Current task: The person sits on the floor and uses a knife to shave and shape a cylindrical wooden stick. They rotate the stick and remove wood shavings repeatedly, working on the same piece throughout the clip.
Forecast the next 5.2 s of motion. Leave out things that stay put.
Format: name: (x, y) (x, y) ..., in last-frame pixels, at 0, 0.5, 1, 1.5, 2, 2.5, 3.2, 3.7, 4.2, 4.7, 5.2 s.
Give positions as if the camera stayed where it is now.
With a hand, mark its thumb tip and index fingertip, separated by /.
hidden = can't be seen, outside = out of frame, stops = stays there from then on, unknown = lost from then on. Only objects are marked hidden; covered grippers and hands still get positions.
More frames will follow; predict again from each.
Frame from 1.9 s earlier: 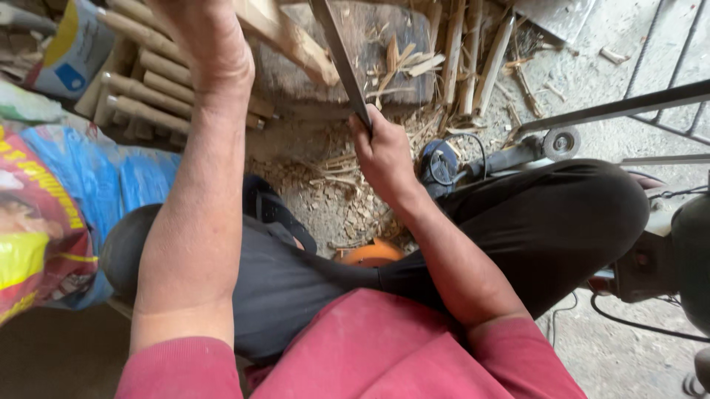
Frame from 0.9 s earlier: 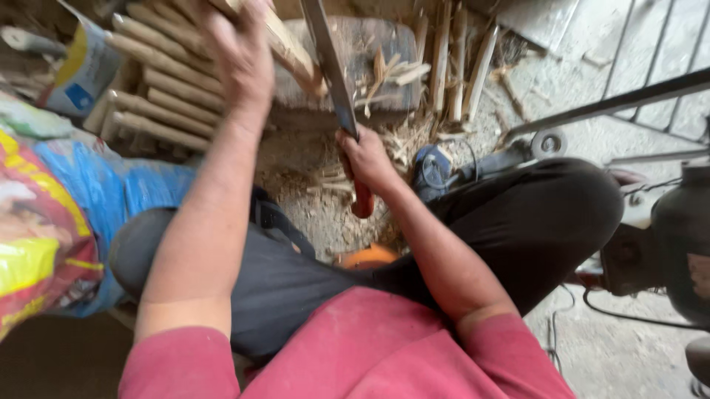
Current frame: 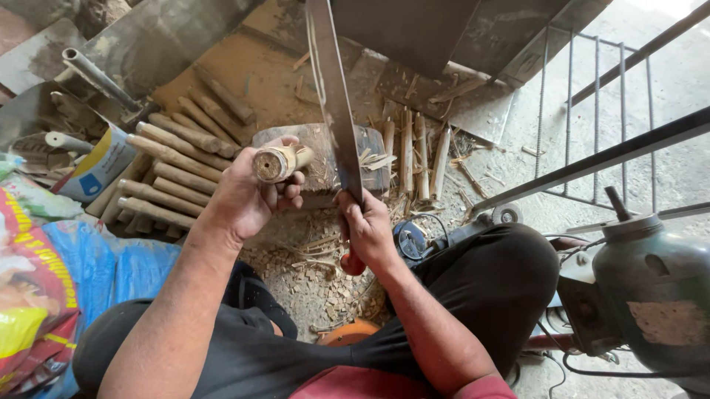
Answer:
wooden stick with metal ferrule: (284, 161) (269, 144) (295, 150) (298, 158) (267, 167) (270, 155) (273, 158) (278, 153) (263, 137) (261, 142) (255, 151)
long knife with red handle: (338, 122) (340, 125) (349, 116) (338, 107) (303, 120) (285, 127) (285, 135) (302, 144) (315, 139) (299, 143) (273, 151)
left hand: (267, 143)/(295, 139) (286, 157)/(272, 122) (307, 166)/(297, 122) (302, 170)/(289, 116) (291, 177)/(267, 135) (295, 177)/(270, 141) (294, 172)/(261, 138) (289, 162)/(261, 123) (271, 158)/(243, 125) (275, 160)/(242, 131) (268, 157)/(243, 132)
right hand: (345, 195)/(338, 203) (348, 195)/(338, 198) (353, 193)/(338, 191) (345, 181)/(333, 168) (325, 197)/(316, 188) (318, 199)/(310, 180) (312, 195)/(312, 186) (320, 190)/(322, 182) (326, 198)/(327, 195) (313, 198)/(318, 195) (299, 195)/(304, 190)

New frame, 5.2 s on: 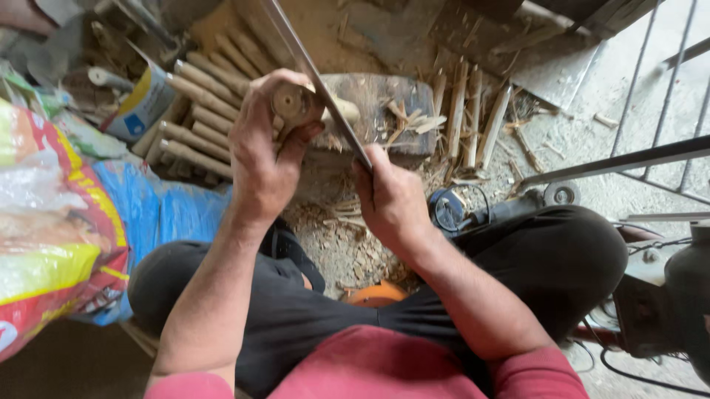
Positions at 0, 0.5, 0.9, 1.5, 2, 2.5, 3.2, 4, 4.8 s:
wooden stick with metal ferrule: (311, 105) (308, 110) (306, 91) (282, 118) (276, 77) (330, 105) (330, 107) (341, 96) (322, 95)
long knife with red handle: (330, 105) (330, 113) (434, 76) (465, 82) (418, 102) (416, 84) (363, 96) (413, 93) (373, 94)
left hand: (324, 113)/(299, 81) (319, 107)/(292, 69) (314, 103)/(304, 71) (296, 83)/(278, 73) (282, 78)/(265, 47) (334, 120)/(317, 77) (362, 128)/(324, 77) (358, 123)/(321, 80) (316, 113)/(295, 64)
right hand: (353, 160)/(359, 154) (354, 166)/(356, 165) (419, 118)/(415, 128) (444, 122)/(442, 124) (414, 142)/(413, 147) (411, 150)/(404, 154) (376, 163)/(373, 163) (399, 168)/(399, 160) (383, 163)/(383, 162)

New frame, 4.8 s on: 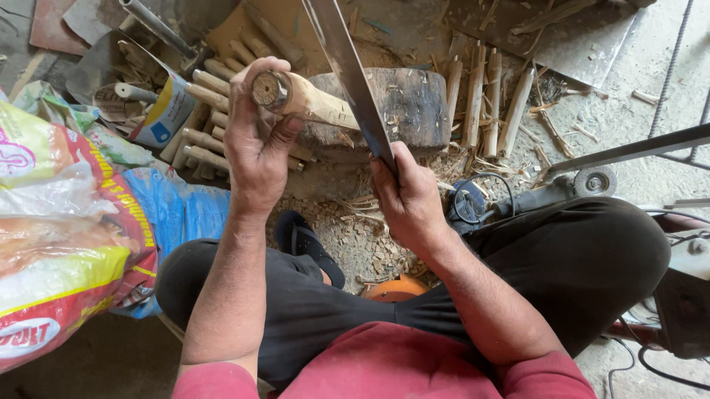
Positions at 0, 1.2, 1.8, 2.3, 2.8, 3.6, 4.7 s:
wooden stick with metal ferrule: (305, 100) (321, 113) (324, 115) (324, 122) (324, 109) (314, 98) (320, 110)
long knife with red handle: (359, 94) (349, 100) (349, 103) (346, 104) (336, 94) (340, 82) (378, 95)
left hand: (300, 118)/(277, 72) (337, 133)/(311, 87) (341, 135)/(315, 90) (351, 137)/(317, 97) (338, 131)/(313, 89) (332, 122)/(305, 76) (329, 123)/(300, 87)

